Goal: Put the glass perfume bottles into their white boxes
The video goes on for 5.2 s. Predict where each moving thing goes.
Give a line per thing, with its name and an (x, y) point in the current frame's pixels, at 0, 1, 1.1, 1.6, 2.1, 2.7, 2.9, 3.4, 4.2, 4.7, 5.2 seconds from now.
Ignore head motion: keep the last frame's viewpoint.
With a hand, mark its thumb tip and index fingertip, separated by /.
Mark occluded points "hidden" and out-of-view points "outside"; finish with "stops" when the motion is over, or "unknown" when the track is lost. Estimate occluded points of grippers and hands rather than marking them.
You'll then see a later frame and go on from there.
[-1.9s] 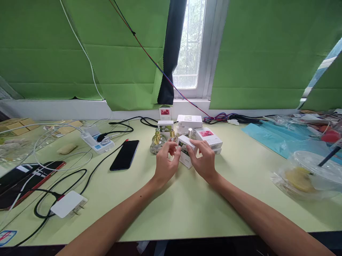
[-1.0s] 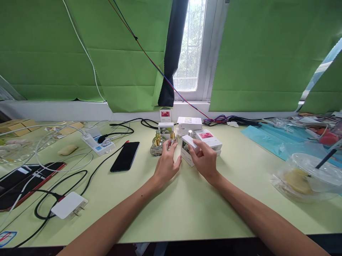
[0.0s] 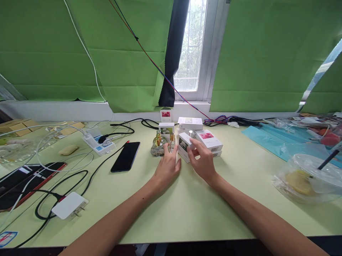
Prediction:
white box with green floral picture: (185, 147) (180, 141) (180, 140) (176, 137) (173, 136) stops
pink glass perfume bottle with gold cap: (172, 145) (172, 146) (172, 147) (172, 146) (173, 147) (173, 147) (173, 148) (174, 147) (178, 152) stops
left hand: (179, 158)/(180, 146) (178, 160)/(182, 149) (178, 160)/(182, 149) (178, 161)/(182, 150) (178, 163)/(181, 155) (177, 163)/(181, 155) (178, 164)/(182, 155) (179, 164)/(183, 157) (183, 166)/(185, 162) (185, 168)/(187, 169) (186, 169)/(189, 169)
right hand: (190, 149)/(188, 140) (183, 150)/(181, 141) (183, 148)/(181, 144) (183, 142)/(177, 139) (183, 142)/(175, 131) (181, 136)/(175, 130) (180, 136)/(175, 130) (178, 136)/(175, 129) (182, 149)/(177, 140) (182, 150)/(175, 142) (183, 150)/(175, 144)

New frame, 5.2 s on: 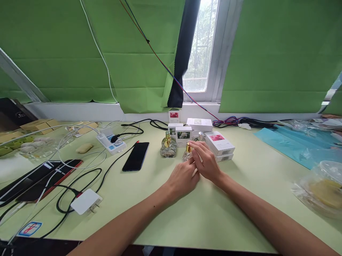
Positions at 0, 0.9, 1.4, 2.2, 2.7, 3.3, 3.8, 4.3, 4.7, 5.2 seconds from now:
white box with red floral picture: (220, 143) (220, 143) (220, 143) (219, 143) (217, 141) (216, 140) (214, 138) (213, 135) (213, 134) (212, 132)
left hand: (197, 170)/(199, 170) (197, 169)/(198, 173) (197, 174)/(201, 176) (198, 172)/(198, 177) (198, 172)/(199, 177) (198, 171)/(197, 177) (196, 168)/(195, 176) stops
right hand: (194, 151)/(186, 145) (196, 151)/(188, 143) (195, 151)/(187, 144) (210, 140)/(210, 133) (211, 144)/(215, 135) (211, 143)/(214, 134) (209, 144)/(212, 133) (210, 142)/(212, 131) (210, 141)/(213, 131) (207, 138)/(212, 129)

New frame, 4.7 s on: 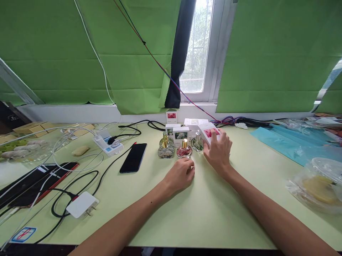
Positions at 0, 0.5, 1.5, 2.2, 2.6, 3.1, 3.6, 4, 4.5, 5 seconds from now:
white box with red floral picture: (210, 134) (208, 133) (186, 144) (184, 153) (184, 156) (184, 155) (183, 156) stops
left hand: (193, 168)/(194, 174) (193, 167)/(192, 174) (183, 149)/(177, 136) (185, 150)/(183, 142) (182, 149)/(181, 145) (181, 148)/(181, 142) (181, 149)/(184, 142) (181, 150)/(182, 140) (181, 152)/(184, 143) (182, 152)/(186, 142)
right hand: (207, 141)/(210, 131) (204, 138)/(209, 129) (185, 156)/(190, 140) (185, 161)/(186, 142) (184, 163)/(185, 142) (192, 150)/(188, 140) (194, 155)/(182, 145) stops

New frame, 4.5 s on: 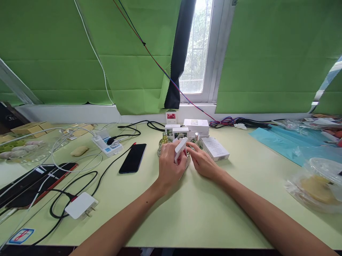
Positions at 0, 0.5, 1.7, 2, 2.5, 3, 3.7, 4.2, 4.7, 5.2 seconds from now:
pink glass perfume bottle with gold cap: hidden hidden (191, 150) (191, 149) (192, 150) (193, 149) (196, 145) stops
white box with red floral picture: (182, 157) (182, 158) (184, 158) (184, 158) (184, 158) (185, 159) (185, 157) (184, 157) (189, 163) (193, 174)
left hand: (181, 153)/(184, 144) (181, 152)/(186, 142) (183, 153)/(190, 146) (181, 156)/(192, 151) (184, 157)/(192, 152) (187, 155)/(192, 153) (187, 156)/(187, 146) (186, 154)/(185, 147) (186, 153)/(183, 150) (191, 159)/(188, 158)
right hand: (194, 156)/(181, 149) (194, 157)/(180, 147) (191, 152)/(192, 146) (193, 154)/(188, 140) (193, 154)/(189, 140) (195, 154)/(190, 141) (196, 147)/(196, 137) (198, 144)/(201, 134) (199, 143)/(202, 133) (200, 143)/(203, 133)

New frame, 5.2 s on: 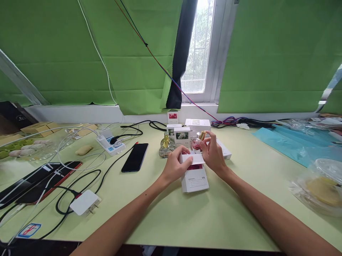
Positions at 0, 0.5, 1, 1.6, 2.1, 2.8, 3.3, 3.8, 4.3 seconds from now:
white box with red floral picture: (194, 174) (196, 176) (198, 175) (198, 173) (197, 175) (196, 174) (196, 173) (196, 172) (196, 166)
left hand: (192, 158)/(189, 157) (194, 161)/(191, 157) (196, 161)/(188, 158) (197, 158)/(186, 155) (198, 159)/(187, 154) (197, 157)/(186, 152) (196, 156)/(186, 152) (193, 155)/(187, 152) (201, 164)/(191, 148)

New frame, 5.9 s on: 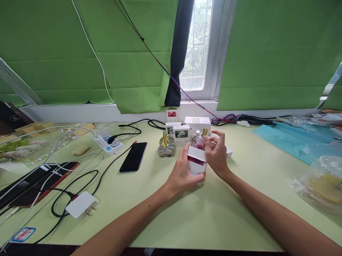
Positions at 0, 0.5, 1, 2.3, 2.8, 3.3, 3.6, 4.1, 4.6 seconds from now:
pink glass perfume bottle with gold cap: (199, 143) (198, 143) (197, 145) (194, 148) stops
left hand: (204, 172)/(192, 143) (202, 172)/(192, 143) (202, 171)/(190, 145) (199, 167)/(189, 147) (198, 167)/(191, 148) stops
right hand: (205, 137)/(210, 133) (203, 138)/(209, 134) (201, 139)/(206, 136) (198, 142)/(201, 137) (195, 143)/(197, 136) (194, 143)/(196, 139) (195, 144)/(197, 139) (194, 144)/(199, 142) (193, 145)/(199, 143)

